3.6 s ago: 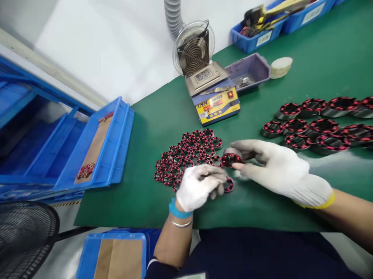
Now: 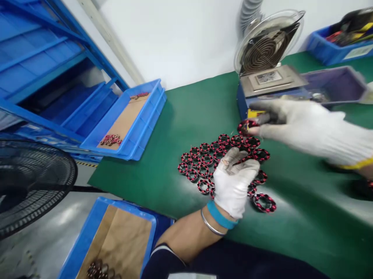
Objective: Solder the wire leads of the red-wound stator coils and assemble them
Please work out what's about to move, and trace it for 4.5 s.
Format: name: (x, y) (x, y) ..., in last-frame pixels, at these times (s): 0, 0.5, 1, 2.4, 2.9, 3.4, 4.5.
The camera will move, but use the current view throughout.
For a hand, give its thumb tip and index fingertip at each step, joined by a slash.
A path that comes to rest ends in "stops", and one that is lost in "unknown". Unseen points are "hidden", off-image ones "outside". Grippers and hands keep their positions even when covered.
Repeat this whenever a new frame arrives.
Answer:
red-wound stator coil: (249, 127) (255, 155) (290, 61) (286, 60) (309, 103) (341, 164) (341, 164)
red-wound stator coil: (264, 203) (264, 203) (264, 203) (264, 203) (264, 203) (274, 200) (274, 188)
left hand: (261, 161)/(239, 152) (264, 164)/(243, 155) (284, 174)/(260, 162) (296, 177)/(270, 171) (291, 231)/(270, 210) (284, 207)/(278, 206) (274, 196)/(274, 172)
right hand: (242, 135)/(245, 112) (252, 157)/(257, 161) (285, 62)/(302, 55) (280, 61)/(294, 60) unknown

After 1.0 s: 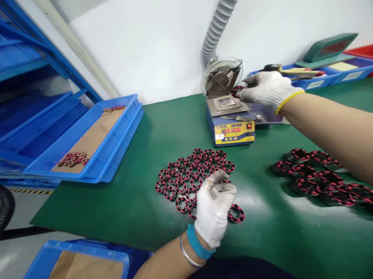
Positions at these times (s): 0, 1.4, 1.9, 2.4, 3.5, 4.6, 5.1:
red-wound stator coil: (239, 91) (237, 90) (254, 125) (277, 170) stops
red-wound stator coil: (235, 214) (235, 214) (235, 214) (242, 208) (240, 197) (249, 194) (250, 194)
left hand: (244, 185)/(227, 175) (252, 188)/(235, 182) (258, 236)/(240, 218) (250, 214)/(245, 213) (242, 205)/(239, 181) (247, 196)/(233, 201) (236, 189)/(233, 199)

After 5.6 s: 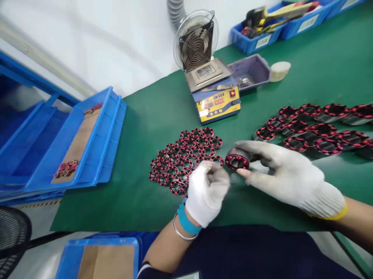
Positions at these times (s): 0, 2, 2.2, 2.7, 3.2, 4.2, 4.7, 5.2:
red-wound stator coil: (237, 160) (202, 110) (196, 146) (212, 67) (210, 65) (213, 57) (235, 90) (259, 128)
left hand: (220, 168)/(220, 177) (211, 153)/(199, 148) (200, 151)/(192, 150) (228, 166)/(211, 147) (238, 171)/(215, 149) (232, 180)/(221, 168) (223, 177)/(218, 176) (233, 175)/(229, 171)
right hand: (235, 166)/(231, 146) (197, 114)/(194, 92) (197, 153)/(193, 135) (210, 74)/(214, 63) (208, 67)/(218, 54) (212, 58)/(226, 53) unknown

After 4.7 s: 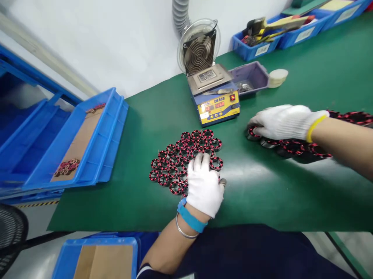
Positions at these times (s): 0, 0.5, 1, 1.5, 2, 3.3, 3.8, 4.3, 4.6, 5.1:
red-wound stator coil: (236, 97) (256, 131) stops
red-wound stator coil: hidden (224, 170) (223, 175) (231, 159) (230, 161) (235, 160) (236, 150) (229, 151) (223, 158) (216, 72)
left hand: (222, 179)/(218, 177) (232, 176)/(229, 172) (224, 175)/(225, 154) (220, 169)/(215, 167) (215, 170)/(211, 158) (230, 169)/(225, 178) (214, 174)/(215, 171) (199, 179)/(210, 181) (211, 168)/(215, 177) (214, 178)/(222, 185)

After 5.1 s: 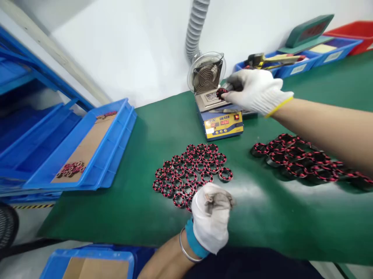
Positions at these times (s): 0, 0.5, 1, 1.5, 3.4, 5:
red-wound stator coil: (223, 94) (215, 84) (215, 79) (204, 120) (219, 98) (217, 88)
left hand: (221, 192)/(228, 200) (214, 181)/(219, 191) (210, 180)/(217, 181) (208, 165)/(205, 163) (216, 172)/(209, 164) (226, 173)/(217, 168)
right hand: (223, 97)/(226, 87) (213, 92)/(217, 81) (210, 87)/(217, 77) (203, 118)/(206, 110) (217, 103)/(220, 96) (211, 89)/(225, 86)

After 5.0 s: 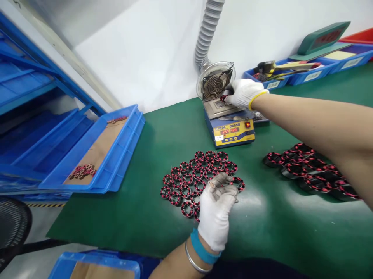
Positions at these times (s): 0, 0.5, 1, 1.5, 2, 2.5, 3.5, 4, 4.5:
red-wound stator coil: (226, 96) (242, 134) (255, 148) (270, 166) stops
red-wound stator coil: (238, 184) (238, 184) (242, 196) (234, 197) (246, 184) (246, 186) (230, 88) (226, 97) (214, 131)
left hand: (240, 185)/(228, 178) (249, 203)/(239, 182) (242, 203)/(243, 199) (239, 199)/(226, 174) (241, 202)/(243, 208) (245, 196)/(243, 207) (210, 180)/(225, 184) (214, 181)/(228, 187) (214, 174)/(210, 171)
right hand: (220, 96)/(235, 94) (241, 135)/(235, 132) (259, 168)/(250, 157) (232, 198)/(227, 184) (245, 189)/(243, 173) (243, 189)/(243, 175) (223, 92)/(236, 87) (218, 97)/(235, 89) (211, 129)/(214, 119)

